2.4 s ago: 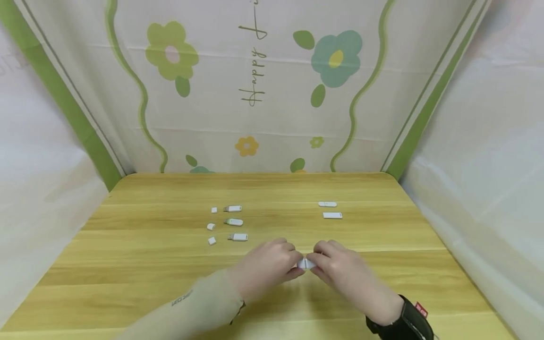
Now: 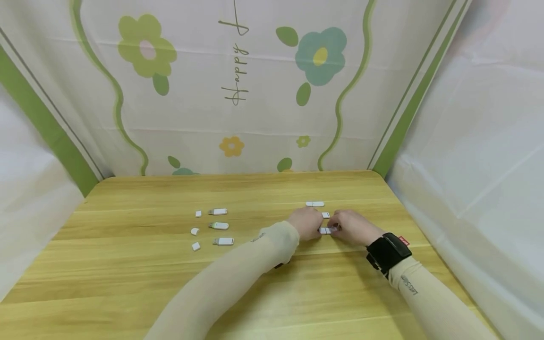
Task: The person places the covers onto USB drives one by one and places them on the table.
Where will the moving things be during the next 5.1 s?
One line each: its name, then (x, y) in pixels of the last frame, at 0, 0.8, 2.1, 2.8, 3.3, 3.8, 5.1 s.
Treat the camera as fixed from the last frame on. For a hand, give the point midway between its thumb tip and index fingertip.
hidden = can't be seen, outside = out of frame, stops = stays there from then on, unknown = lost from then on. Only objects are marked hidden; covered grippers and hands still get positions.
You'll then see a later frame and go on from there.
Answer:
left hand: (319, 234) (283, 218) (203, 218) (187, 220) (190, 218) (197, 213) (198, 218)
right hand: (331, 233) (321, 224) (276, 229) (251, 230) (238, 223) (227, 213) (216, 215)

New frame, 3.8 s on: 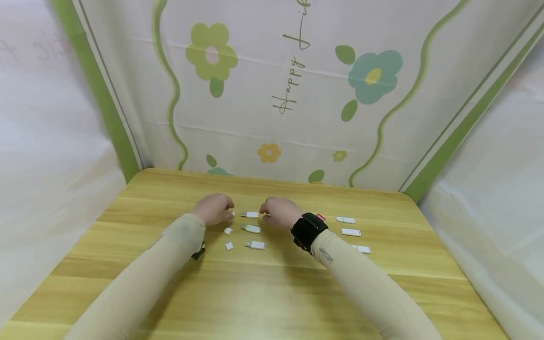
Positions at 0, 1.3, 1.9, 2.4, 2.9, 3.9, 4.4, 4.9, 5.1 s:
white rectangular USB drive: (251, 214) (247, 214) (266, 213) (301, 225) (323, 251) (307, 291) stops
white square USB cap: (232, 213) (231, 215) (237, 211) (256, 223) (266, 254) (284, 290) (287, 292) (293, 291) (294, 291)
left hand: (232, 214) (231, 218) (237, 216) (254, 229) (264, 260) (282, 292) (285, 296) (291, 297) (291, 297)
right hand: (261, 218) (249, 218) (269, 219) (301, 232) (323, 260) (307, 298) (303, 299) stops

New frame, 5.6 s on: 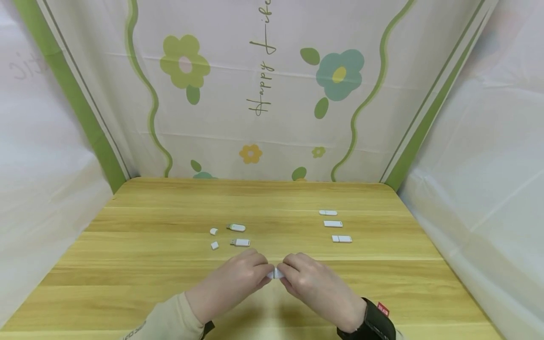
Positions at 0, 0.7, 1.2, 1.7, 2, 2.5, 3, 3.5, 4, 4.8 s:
white rectangular USB drive: (279, 273) (283, 266) (286, 245) (288, 221) (287, 215) stops
white square USB cap: (271, 274) (276, 267) (279, 245) (282, 221) (282, 216) stops
left hand: (268, 279) (274, 271) (279, 252) (280, 227) (279, 220) (280, 215) (280, 215) (266, 211) (239, 217) (213, 230)
right hand: (281, 278) (284, 270) (287, 250) (288, 226) (288, 219) (289, 215) (289, 217) (289, 210) (285, 213) (270, 229)

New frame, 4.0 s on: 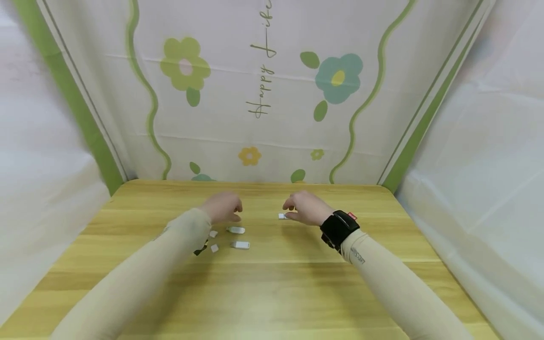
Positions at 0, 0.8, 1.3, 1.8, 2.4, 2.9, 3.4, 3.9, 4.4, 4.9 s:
rounded white USB drive with green band: (236, 230) (236, 230) (236, 230) (236, 230) (233, 229) (241, 226) (269, 232) (295, 265) (294, 286) (291, 290)
white rounded USB cap: (213, 233) (213, 233) (213, 233) (212, 233) (213, 234) (213, 234) (222, 238) (249, 264) (265, 283) (274, 289)
left hand: (239, 219) (212, 232) (210, 236) (211, 240) (212, 240) (211, 240) (220, 244) (247, 270) (262, 289) (273, 294)
right hand: (285, 215) (270, 231) (254, 231) (237, 231) (235, 233) (245, 232) (270, 239) (295, 273) (293, 292) (291, 297)

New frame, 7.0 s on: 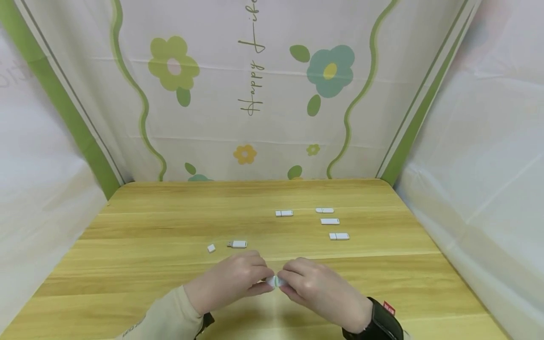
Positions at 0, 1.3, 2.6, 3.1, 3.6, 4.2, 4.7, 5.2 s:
rounded white USB drive with green band: (280, 281) (288, 236) (290, 225) stops
white rounded USB cap: (272, 281) (282, 237) (286, 226) stops
left hand: (270, 288) (282, 245) (281, 229) (266, 223) (229, 229) (205, 247) (206, 252) (210, 254)
right hand: (280, 286) (290, 243) (290, 229) (290, 222) (275, 225) (251, 238) (241, 245) (237, 248)

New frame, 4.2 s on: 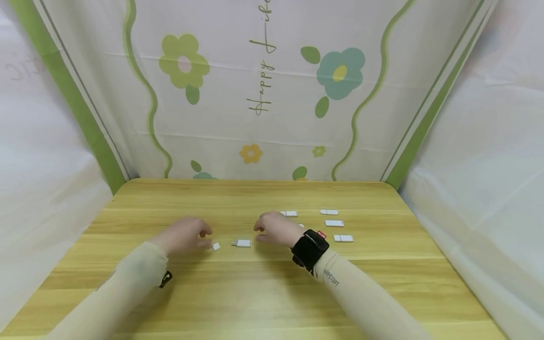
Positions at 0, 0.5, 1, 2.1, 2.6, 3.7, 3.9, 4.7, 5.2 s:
white rectangular USB drive: (242, 243) (242, 243) (239, 243) (236, 244) (249, 246) (306, 274) (309, 277) (313, 280) (310, 282)
white square USB cap: (216, 246) (216, 246) (216, 245) (217, 245) (216, 246) (249, 274) (259, 277) (271, 284) (277, 284)
left hand: (210, 244) (211, 250) (215, 252) (214, 250) (212, 253) (250, 280) (258, 282) (273, 290) (278, 289)
right hand: (255, 237) (246, 244) (242, 247) (236, 250) (251, 251) (306, 280) (309, 283) (310, 284) (308, 288)

